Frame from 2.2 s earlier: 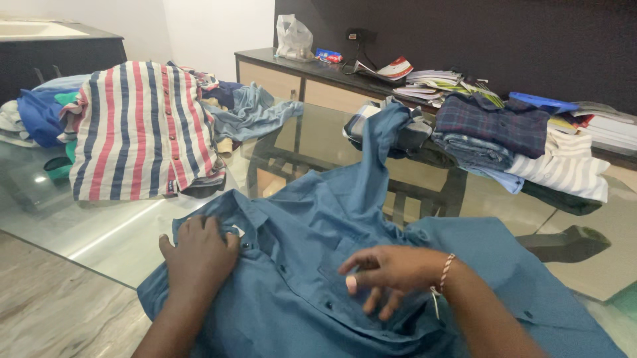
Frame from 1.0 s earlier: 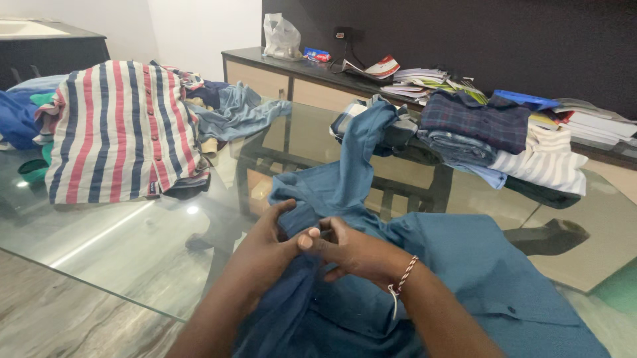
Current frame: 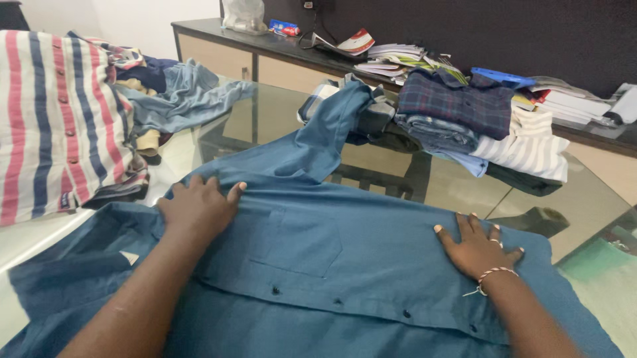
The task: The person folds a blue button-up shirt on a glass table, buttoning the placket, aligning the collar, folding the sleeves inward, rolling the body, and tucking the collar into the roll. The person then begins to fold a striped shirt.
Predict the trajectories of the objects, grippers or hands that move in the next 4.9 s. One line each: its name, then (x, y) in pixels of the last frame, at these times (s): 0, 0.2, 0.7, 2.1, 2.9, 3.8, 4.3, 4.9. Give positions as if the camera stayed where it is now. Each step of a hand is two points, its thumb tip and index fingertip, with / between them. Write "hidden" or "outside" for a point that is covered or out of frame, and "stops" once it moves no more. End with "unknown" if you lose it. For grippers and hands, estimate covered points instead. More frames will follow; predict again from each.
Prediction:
blue button-up shirt: (323, 283) (322, 278) (320, 247) (316, 262) (332, 282) (332, 285) (321, 286) (322, 280)
left hand: (240, 187)/(213, 185) (240, 177)/(214, 171) (258, 173)/(242, 177) (244, 176)/(212, 148) (200, 184)/(214, 163) (198, 195)/(198, 173) (205, 161)/(191, 172) (211, 206)/(225, 188)
right hand: (437, 231)/(459, 215) (434, 225)/(454, 213) (327, 152)/(351, 137) (427, 118)/(422, 96) (538, 224)/(540, 230) (478, 225)/(508, 230) (506, 211)/(513, 208) (372, 248)/(371, 231)

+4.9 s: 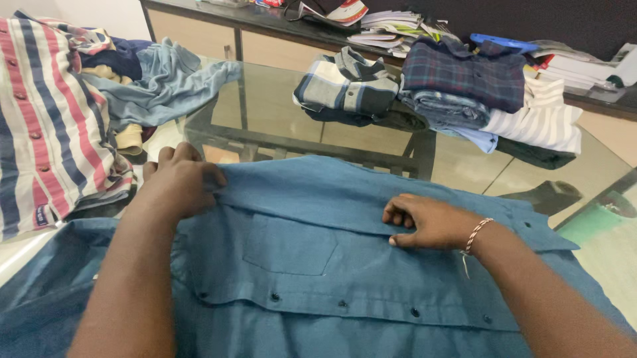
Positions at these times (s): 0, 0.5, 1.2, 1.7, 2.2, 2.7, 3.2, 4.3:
blue button-up shirt: (338, 283) (343, 283) (348, 284) (340, 286) (342, 285) (351, 270) (348, 237) (333, 234)
left hand: (206, 209)/(220, 186) (213, 173)/(206, 174) (212, 185)/(178, 184) (267, 211)/(265, 181) (298, 198)/(282, 166) (328, 209)/(304, 168) (332, 170)/(312, 137) (314, 151)/(301, 143)
right hand: (392, 245)/(388, 225) (448, 222)/(441, 202) (500, 232)/(486, 237) (502, 219)/(523, 210) (507, 199)/(516, 193) (417, 194)/(446, 179) (407, 158)/(435, 147) (351, 199)/(370, 174)

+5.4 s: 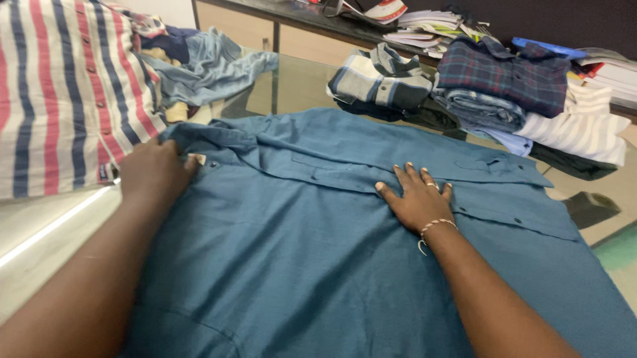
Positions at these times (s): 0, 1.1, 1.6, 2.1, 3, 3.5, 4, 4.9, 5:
blue button-up shirt: (338, 224) (346, 247) (368, 286) (399, 264) (399, 257) (392, 240) (382, 225) (367, 206) (367, 207)
left hand: (202, 156)/(178, 153) (107, 318)/(84, 340) (171, 187)/(192, 216) (186, 174)/(205, 187) (125, 148)/(142, 159) (112, 154)/(135, 157) (172, 143)/(189, 151) (246, 222)/(229, 207) (243, 218)/(228, 204)
right hand: (378, 185)/(396, 167) (342, 221)/(347, 200) (314, 216)/(334, 220) (231, 333)/(266, 331) (277, 345)/(259, 346) (402, 284)/(400, 261) (517, 250)/(500, 235) (531, 196)/(563, 166) (516, 197)/(531, 176)

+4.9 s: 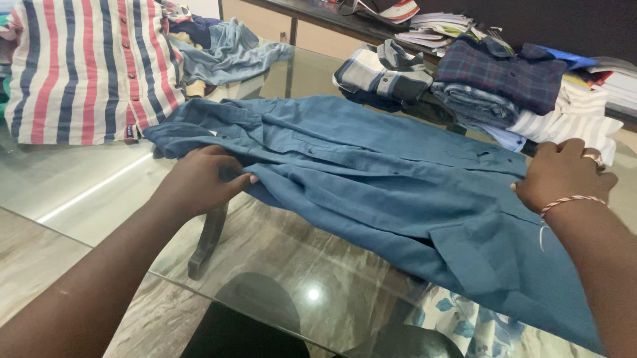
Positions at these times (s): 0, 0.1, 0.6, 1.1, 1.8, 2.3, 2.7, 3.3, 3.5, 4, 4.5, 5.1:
blue button-up shirt: (363, 184) (363, 184) (365, 186) (366, 203) (357, 214) (361, 218) (360, 208) (358, 214) (360, 216) (361, 211) (352, 211) (345, 180)
left hand: (254, 189)/(239, 176) (251, 184)/(238, 173) (246, 197)/(258, 181) (200, 207)/(200, 186) (242, 205)/(245, 195) (224, 175)/(216, 175) (202, 186)/(182, 157) (231, 194)/(229, 166) (260, 270)/(270, 214) (235, 271)/(244, 241) (241, 217)/(236, 203) (265, 129)/(244, 118)
right hand: (517, 185)/(548, 158) (502, 184)/(517, 166) (497, 247)/(474, 232) (581, 262)/(575, 257) (457, 273)/(453, 263) (459, 260)/(461, 258) (496, 263)/(523, 262) (488, 269)/(508, 262) (415, 313)/(423, 254) (488, 350)/(468, 302) (545, 308)/(552, 296) (536, 233)/(542, 227)

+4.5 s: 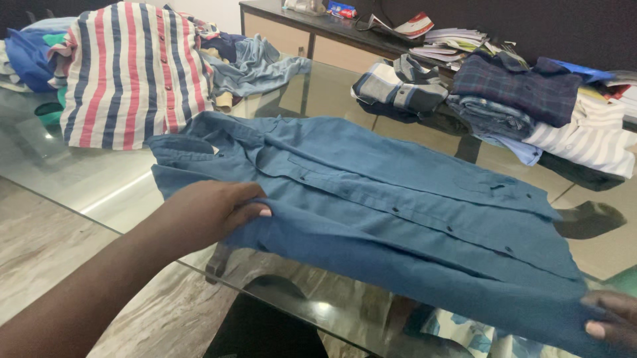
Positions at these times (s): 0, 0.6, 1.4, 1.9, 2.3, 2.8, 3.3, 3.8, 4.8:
blue button-up shirt: (368, 214) (362, 185) (359, 190) (359, 190) (359, 188) (364, 192) (366, 198) stops
left hand: (268, 213)/(263, 201) (289, 135)/(270, 125) (190, 168)/(180, 164) (250, 162)/(244, 144) (319, 216)/(319, 179) (318, 215)/(317, 178) (319, 225)/(317, 185) (216, 217)/(224, 172) (244, 228)/(257, 195)
right hand: (564, 318)/(572, 307) (555, 243)/(561, 237) (444, 233)/(453, 218) (443, 236)/(454, 212) (417, 254)/(415, 216) (419, 254)/(416, 217) (508, 280)/(519, 250) (522, 317)/(533, 267) (556, 329)/(542, 305)

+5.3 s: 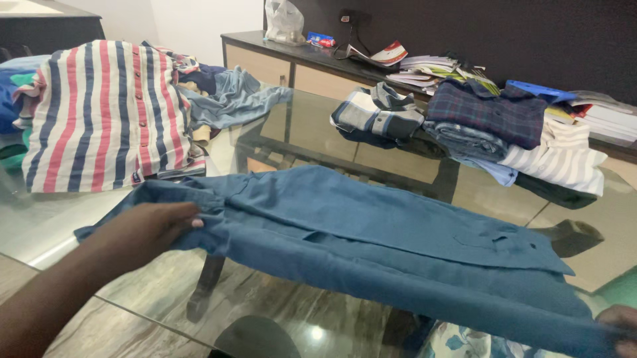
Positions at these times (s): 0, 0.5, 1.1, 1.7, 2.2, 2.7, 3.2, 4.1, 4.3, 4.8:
blue button-up shirt: (338, 239) (356, 215) (345, 210) (336, 202) (337, 202) (341, 201) (334, 199) (336, 200) (337, 203) (345, 203)
left hand: (202, 224)/(199, 223) (265, 149)/(257, 149) (269, 172)/(261, 162) (260, 167)/(253, 163) (253, 171)/(249, 158) (159, 169)/(116, 180) (143, 179)/(132, 180) (179, 199)/(192, 177) (173, 181)/(177, 174) (155, 190)/(150, 176)
right hand: (576, 326)/(562, 310) (551, 217)/(549, 211) (550, 174)/(544, 177) (437, 174)/(454, 166) (371, 200)/(387, 178) (372, 201)/(387, 178) (373, 202)/(387, 179) stops

